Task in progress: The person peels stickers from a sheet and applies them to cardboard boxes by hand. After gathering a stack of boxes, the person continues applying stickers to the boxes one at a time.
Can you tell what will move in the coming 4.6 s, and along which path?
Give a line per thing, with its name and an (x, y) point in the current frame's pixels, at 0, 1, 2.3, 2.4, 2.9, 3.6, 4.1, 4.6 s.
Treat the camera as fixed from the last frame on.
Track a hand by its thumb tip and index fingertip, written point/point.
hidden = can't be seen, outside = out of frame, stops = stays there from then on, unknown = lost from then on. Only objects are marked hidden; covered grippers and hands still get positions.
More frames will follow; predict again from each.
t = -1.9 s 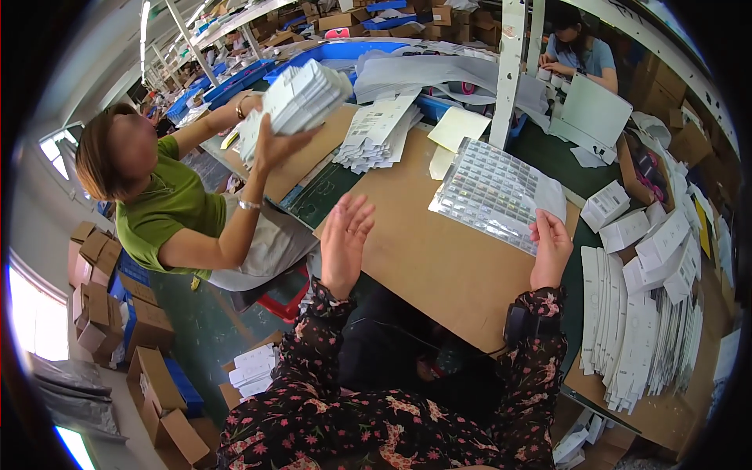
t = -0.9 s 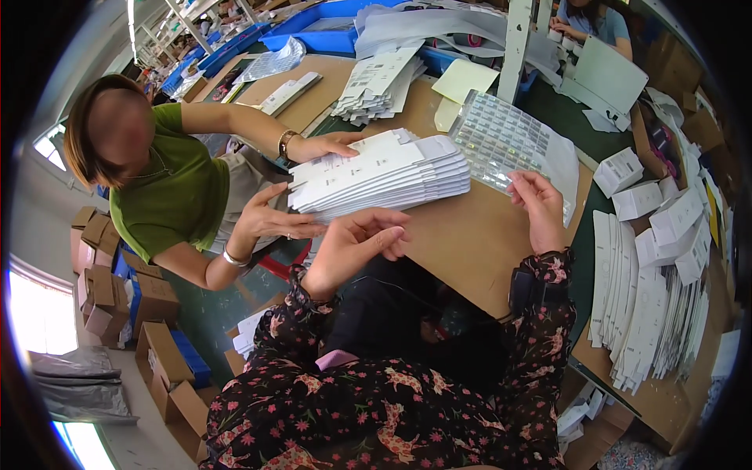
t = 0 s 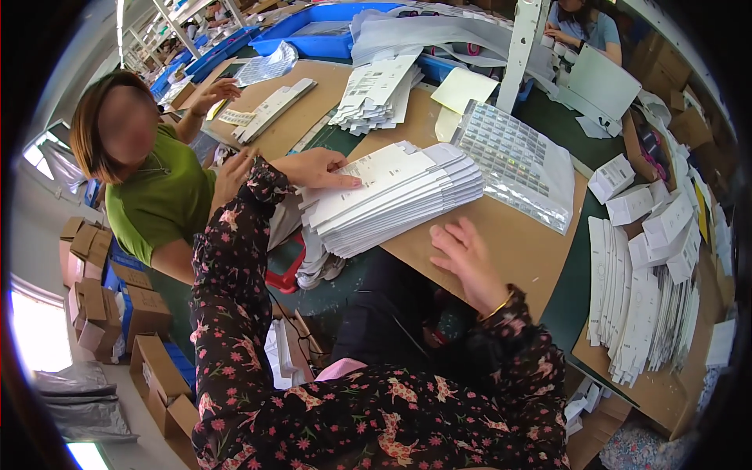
holographic sticker sheet: (515, 164) (515, 164) (512, 161) (514, 162) (536, 164) (682, 162) (684, 168) (678, 154)
thick stack of flat white boxes: (394, 196) (364, 206) (369, 237) (375, 233) (404, 246) (558, 194) (573, 165) (567, 163)
left hand: (358, 187)/(346, 172) (347, 229)/(361, 229) (360, 260)/(375, 248) (364, 256)/(380, 245) (396, 257)/(408, 249) (552, 184)/(550, 190) (571, 154)/(563, 159) (589, 167)/(543, 135)
right hand: (440, 231)/(451, 222) (373, 220)/(398, 198) (555, 205)/(575, 212) (558, 205)/(577, 211) (590, 195)/(596, 194) (705, 244)/(710, 237) (701, 243)/(702, 232) (696, 231)/(697, 218)

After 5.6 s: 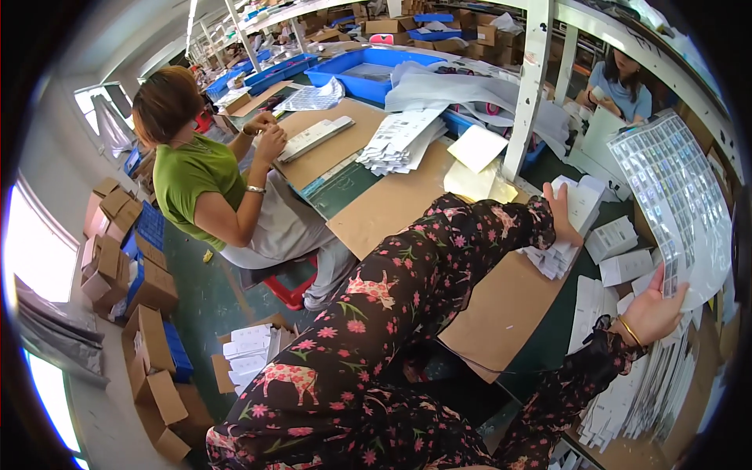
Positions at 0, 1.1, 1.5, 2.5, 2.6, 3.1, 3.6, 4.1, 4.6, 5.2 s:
holographic sticker sheet: (678, 202) (640, 162) (639, 161) (635, 158) (633, 157) (501, 177) (404, 246) (401, 213) (386, 195) (385, 204)
left hand: (572, 245)/(556, 182) (433, 310)/(438, 246) (438, 316)/(443, 254) (441, 315)/(440, 255) (443, 316)/(439, 255) (419, 295)/(444, 274) (376, 275)/(387, 271) (373, 234)/(380, 234) (366, 215)/(371, 225) (359, 221)/(359, 218)
right hand: (688, 281)/(685, 269) (668, 251)/(676, 247) unknown

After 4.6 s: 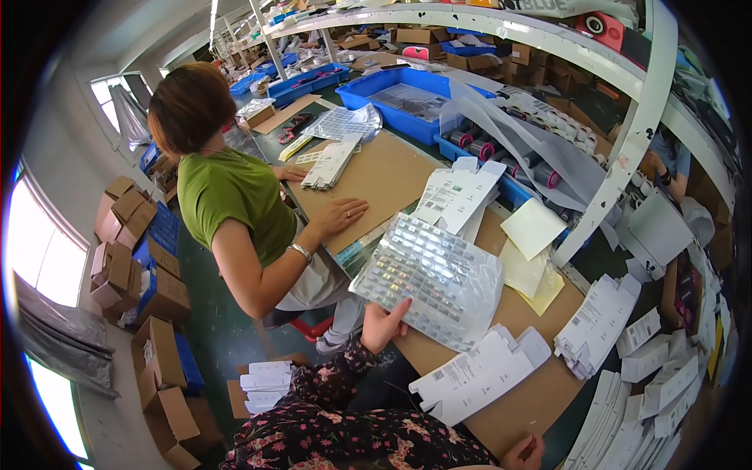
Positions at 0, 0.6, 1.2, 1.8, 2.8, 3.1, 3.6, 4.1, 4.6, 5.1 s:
left hand: (408, 301)/(411, 310) (399, 303)/(399, 297) (403, 298)/(403, 296) (403, 296)/(402, 293) (411, 289)/(411, 290) (410, 289)/(411, 296) (412, 283)/(404, 286) (423, 286)/(419, 294) (425, 289)/(421, 299) (414, 297)/(414, 296)
right hand: (528, 436)/(535, 435) (515, 439)/(516, 442) (523, 437)/(527, 437) (521, 439)/(524, 439) (531, 428)/(535, 427) (529, 430)/(533, 429) (530, 427)/(533, 426) (534, 418)/(539, 416) (492, 441)/(507, 435) (495, 442)/(509, 435)

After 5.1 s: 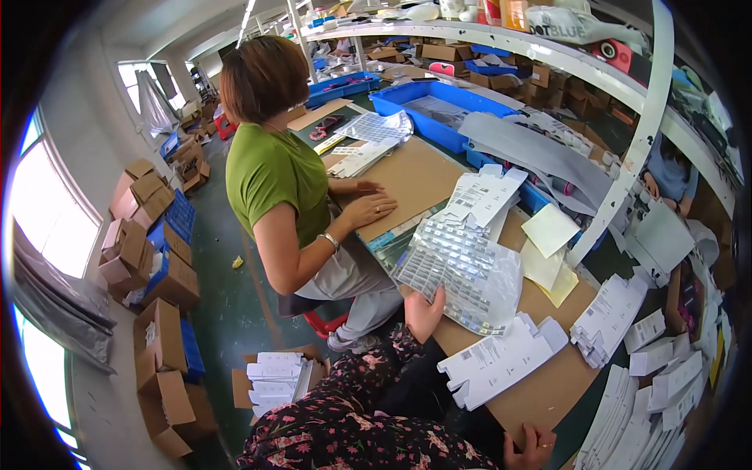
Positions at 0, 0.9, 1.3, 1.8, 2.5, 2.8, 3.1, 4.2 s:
holographic sticker sheet: (461, 274) (457, 279) (461, 277) (457, 274) (490, 303) (500, 309) (490, 321) (469, 332)
left hand: (442, 288)/(441, 287) (434, 293)/(433, 289) (439, 293)/(439, 289) (440, 283)/(442, 290) (445, 303)/(454, 301) (477, 337)/(486, 336) (490, 358)/(498, 351) (483, 370)/(491, 358)
right hand: (513, 433)/(528, 425) (510, 436)/(529, 424) (519, 434)/(531, 423) (539, 430)/(542, 425) (528, 386)/(535, 375) (520, 379)/(532, 370) (515, 380)/(522, 373) (514, 379)/(521, 373)

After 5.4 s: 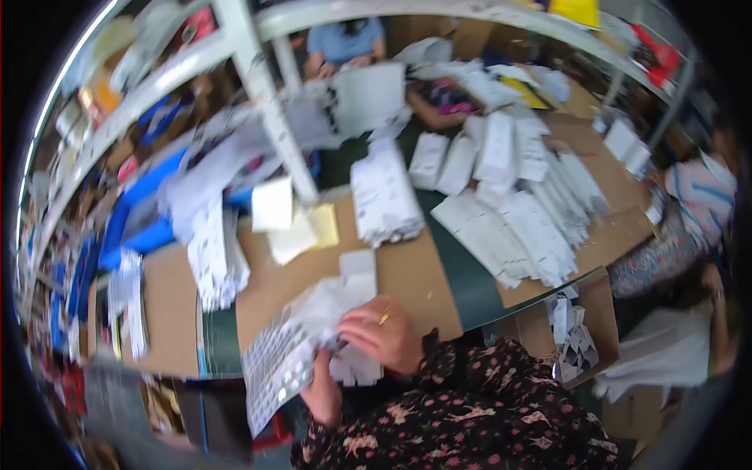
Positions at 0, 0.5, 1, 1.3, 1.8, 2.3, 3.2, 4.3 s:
holographic sticker sheet: (300, 343) (307, 353) (297, 376) (281, 373) (279, 358) (281, 351) (271, 351) (263, 353)
small holographic sticker: hidden hidden (351, 357) (343, 344) (401, 306) hidden hidden (498, 40)
left hand: (321, 351)/(323, 344) (345, 347)/(344, 341) (341, 355)/(328, 342) (315, 356)/(308, 345) (321, 339)/(316, 329) (326, 344)/(329, 338) (291, 337)/(288, 321) (287, 337)/(295, 324)
right hand: (351, 337)/(347, 328) (374, 338)/(371, 335) (361, 352)/(357, 351) (362, 349)/(361, 348) (408, 308)/(409, 306) (380, 317)/(379, 312) (518, 209)/(510, 203) (501, 37)/(502, 40)

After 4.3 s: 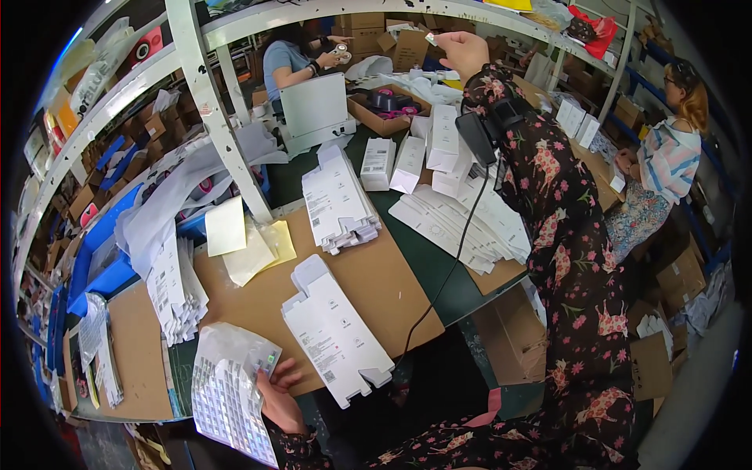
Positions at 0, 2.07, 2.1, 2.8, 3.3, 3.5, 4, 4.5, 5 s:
small holographic sticker: (431, 39) (399, 32) (399, 33) (399, 35) hidden hidden hidden hidden hidden
right hand: (433, 35)/(436, 38) (395, 49)/(394, 50) (394, 48)/(395, 49) (398, 49)/(400, 46) (415, 51)/(409, 48) (416, 52)/(410, 47) (425, 50)/(426, 48) unknown

